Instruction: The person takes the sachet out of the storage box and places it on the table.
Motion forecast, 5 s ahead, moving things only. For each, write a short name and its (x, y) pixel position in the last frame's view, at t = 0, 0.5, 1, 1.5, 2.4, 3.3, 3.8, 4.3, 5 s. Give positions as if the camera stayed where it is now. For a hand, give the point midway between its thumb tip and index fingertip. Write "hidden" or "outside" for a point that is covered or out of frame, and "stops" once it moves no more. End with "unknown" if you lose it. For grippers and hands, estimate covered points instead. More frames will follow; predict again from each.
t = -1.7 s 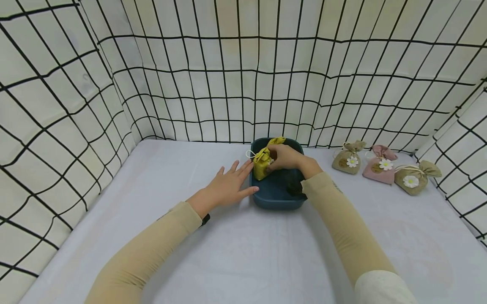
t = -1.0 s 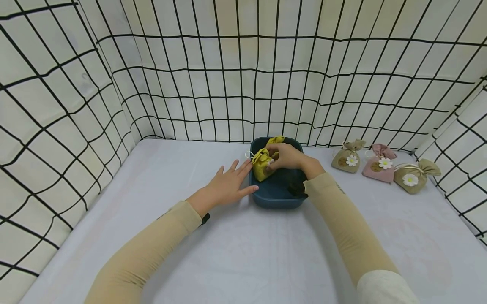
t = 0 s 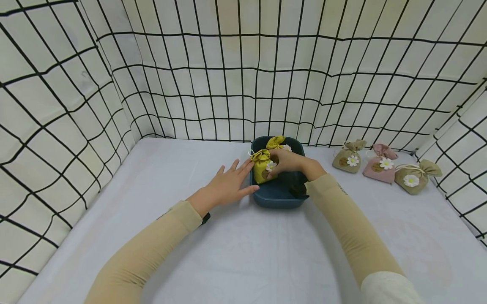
yellow sachet with white flower: (263, 169) (263, 168) (267, 162) (273, 156) (286, 155) (301, 155) (313, 155) (328, 156) (342, 165)
right hand: (256, 167) (254, 166) (261, 156) (264, 152) (280, 156) (294, 146) (307, 148) (322, 150) (336, 160)

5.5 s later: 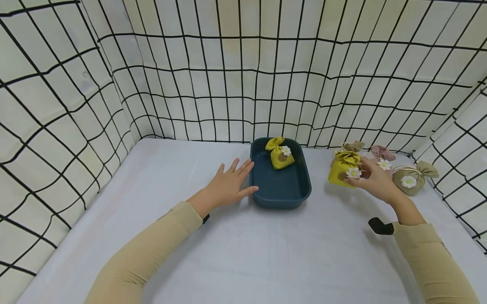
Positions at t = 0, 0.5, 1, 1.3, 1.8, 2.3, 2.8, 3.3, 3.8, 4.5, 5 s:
right hand: (337, 169) (338, 174) (335, 175) (335, 174) (332, 172) (331, 172) (332, 173) (334, 175) (341, 173) (344, 162) (340, 157)

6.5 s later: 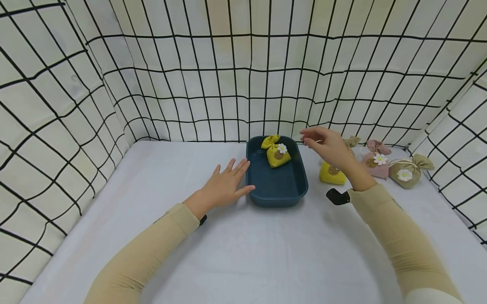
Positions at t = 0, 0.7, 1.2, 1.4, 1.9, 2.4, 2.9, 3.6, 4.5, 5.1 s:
yellow sachet with white flower: (277, 154) (277, 154) (277, 154) (277, 154) (277, 154) (275, 153) (273, 154) (269, 156) stops
right hand: (293, 136) (280, 131) (276, 131) (274, 133) (269, 140) (267, 146) (266, 150) (262, 155) stops

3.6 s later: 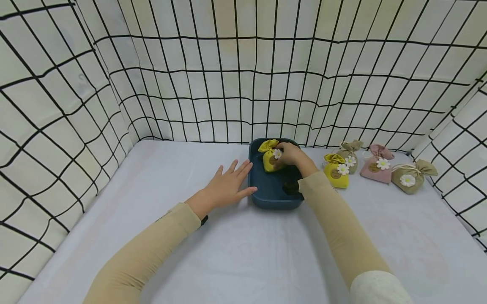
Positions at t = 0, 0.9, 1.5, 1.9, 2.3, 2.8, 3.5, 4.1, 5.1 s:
yellow sachet with white flower: (272, 158) (270, 158) (269, 158) (269, 158) (272, 152) (273, 149) (276, 142) (278, 144) (288, 153)
right hand: (265, 156) (263, 157) (263, 157) (263, 156) (266, 150) (268, 147) (271, 143) (273, 144) (284, 153)

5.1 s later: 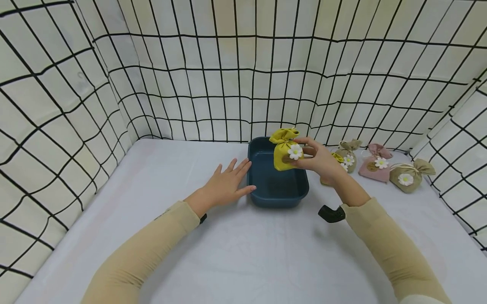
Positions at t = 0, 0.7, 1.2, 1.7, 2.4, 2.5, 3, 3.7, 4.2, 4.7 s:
yellow sachet with white flower: (286, 152) (303, 153) (318, 155) (337, 155) (350, 158) (352, 159) (360, 164) (369, 171) (372, 176) hidden
right hand: (282, 152) (298, 153) (314, 155) (332, 156) (345, 160) (346, 161) (353, 167) (364, 172) (366, 177) unknown

